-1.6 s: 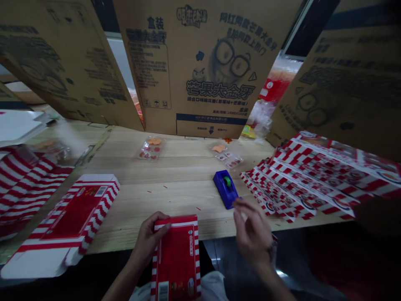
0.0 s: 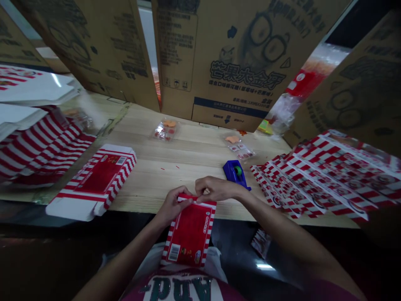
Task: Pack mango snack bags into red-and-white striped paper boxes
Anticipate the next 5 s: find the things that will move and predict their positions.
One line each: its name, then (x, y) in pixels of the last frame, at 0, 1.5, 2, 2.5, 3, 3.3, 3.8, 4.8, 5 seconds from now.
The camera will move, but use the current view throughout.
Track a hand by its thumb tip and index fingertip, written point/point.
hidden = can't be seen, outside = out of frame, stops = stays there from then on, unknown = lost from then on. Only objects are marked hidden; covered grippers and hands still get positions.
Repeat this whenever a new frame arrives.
red-and-white striped paper box: (190, 232) (331, 144) (342, 131) stops
red-and-white striped paper box: (97, 178) hidden hidden (128, 159) (180, 183) (181, 191) (178, 215) (181, 223) (182, 221)
right hand: (197, 201)/(203, 200) outside unknown

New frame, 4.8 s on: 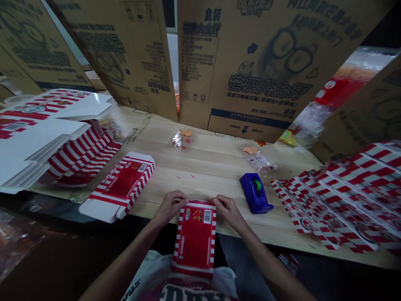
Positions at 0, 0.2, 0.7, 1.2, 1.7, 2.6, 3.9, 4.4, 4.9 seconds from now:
red-and-white striped paper box: (195, 237) (196, 235) (196, 235) (197, 235) (197, 237) (200, 237) (177, 232) (184, 202) (187, 204)
left hand: (189, 199)/(188, 203) (191, 193)/(186, 203) (190, 198)/(188, 202) (190, 196)/(188, 200) (190, 204)/(191, 205) (196, 205)/(194, 201) (206, 204)/(205, 204) (167, 177)/(163, 174) (177, 217)/(183, 191)
right hand: (211, 202)/(213, 208) (206, 199)/(206, 194) (209, 197)/(212, 207) (208, 201)/(212, 201) (214, 207)/(213, 209) (264, 200)/(264, 203) (206, 214)/(209, 208) (217, 162)/(216, 165) unknown

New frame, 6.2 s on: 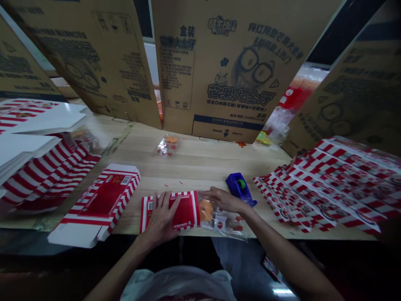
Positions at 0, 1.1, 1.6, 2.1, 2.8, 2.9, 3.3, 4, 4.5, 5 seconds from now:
red-and-white striped paper box: (170, 212) (172, 210) (184, 234) (184, 245) (180, 250) (181, 251) (180, 249) (203, 243) (209, 242) (185, 236)
left hand: (175, 226)/(180, 197) (184, 225)/(175, 195) (176, 217)/(172, 197) (177, 212)/(172, 216) (172, 215)/(174, 218) (172, 217)/(174, 215) (171, 211)/(171, 214) (185, 213)/(180, 213) (189, 213)/(184, 211) (189, 202)/(187, 199)
right hand: (212, 200)/(198, 196) (195, 211)/(200, 201) (202, 208)/(205, 198) (198, 213)/(199, 215) (196, 214)/(195, 216) (194, 215)/(194, 214) (194, 210)/(197, 214) (251, 198)/(252, 198) (258, 206)/(258, 209) (256, 213)/(256, 216)

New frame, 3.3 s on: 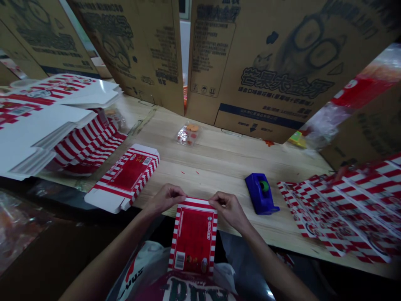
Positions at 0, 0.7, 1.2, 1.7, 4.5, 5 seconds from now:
red-and-white striped paper box: (194, 238) (213, 240) (218, 241) (196, 227) hidden outside
red-and-white striped paper box: (127, 175) (127, 175) (127, 175) (127, 175) (155, 165) (204, 194)
left hand: (187, 199)/(186, 202) (200, 203)/(194, 202) (203, 204)/(198, 201) (206, 194)/(203, 190) (159, 185)/(142, 149) (194, 195)/(190, 188)
right hand: (210, 202)/(211, 207) (274, 203)/(274, 203) (281, 213)/(279, 216) (276, 219)/(274, 223) unknown

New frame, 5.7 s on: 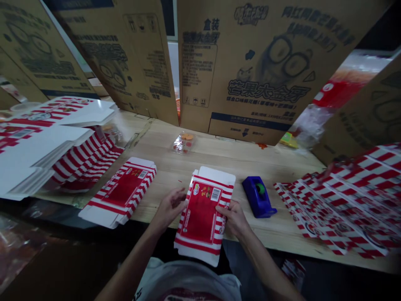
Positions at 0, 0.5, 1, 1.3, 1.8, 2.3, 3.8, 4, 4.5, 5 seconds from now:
red-and-white striped paper box: (204, 213) (197, 231) (197, 233) (198, 237) (201, 243) (202, 244) (182, 234) (180, 240) (175, 239) (185, 206)
left hand: (190, 203)/(188, 190) (188, 202)/(188, 193) (191, 197)/(192, 194) (191, 201)/(192, 202) (191, 205)/(193, 208) (196, 211)/(195, 212) (204, 199)/(201, 200) (204, 204)/(202, 205) (202, 204)/(200, 205) (159, 180)/(156, 179)
right hand: (215, 209)/(214, 203) (215, 204)/(214, 194) (213, 201)/(212, 192) (214, 204)/(213, 205) (214, 208)/(215, 208) (217, 214)/(218, 215) (272, 222)/(271, 227) (242, 221)/(243, 229) (200, 213)/(205, 210) (181, 168)/(183, 161)

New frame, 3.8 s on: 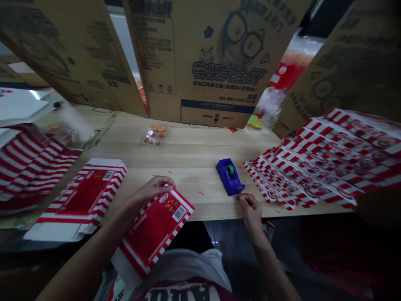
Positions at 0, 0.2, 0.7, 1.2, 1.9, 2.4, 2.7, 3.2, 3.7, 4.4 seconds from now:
red-and-white striped paper box: (154, 227) (153, 233) (148, 233) (157, 199) (162, 193) (150, 201) (150, 200) (149, 200) (155, 200) (154, 197)
clear mango snack bag: (155, 135) (155, 135) (155, 135) (155, 135) (189, 159) (188, 164) (197, 181) (198, 194) (193, 189) hidden
left hand: (175, 188)/(174, 190) (177, 193)/(176, 194) (172, 193)/(172, 195) (123, 178)/(122, 178) (164, 213)/(169, 178) (160, 213)/(152, 186) (160, 210)/(151, 184) (163, 210)/(156, 182) (167, 215)/(162, 185) (170, 206)/(155, 180)
right hand: (241, 196)/(241, 200) (213, 201)/(215, 208) (174, 202)/(180, 198) (153, 161)/(155, 154) (196, 154)/(197, 155) (191, 146)/(189, 146) (196, 160)/(190, 154) (184, 181)/(176, 178) (201, 174)/(200, 168) (183, 190)/(189, 183)

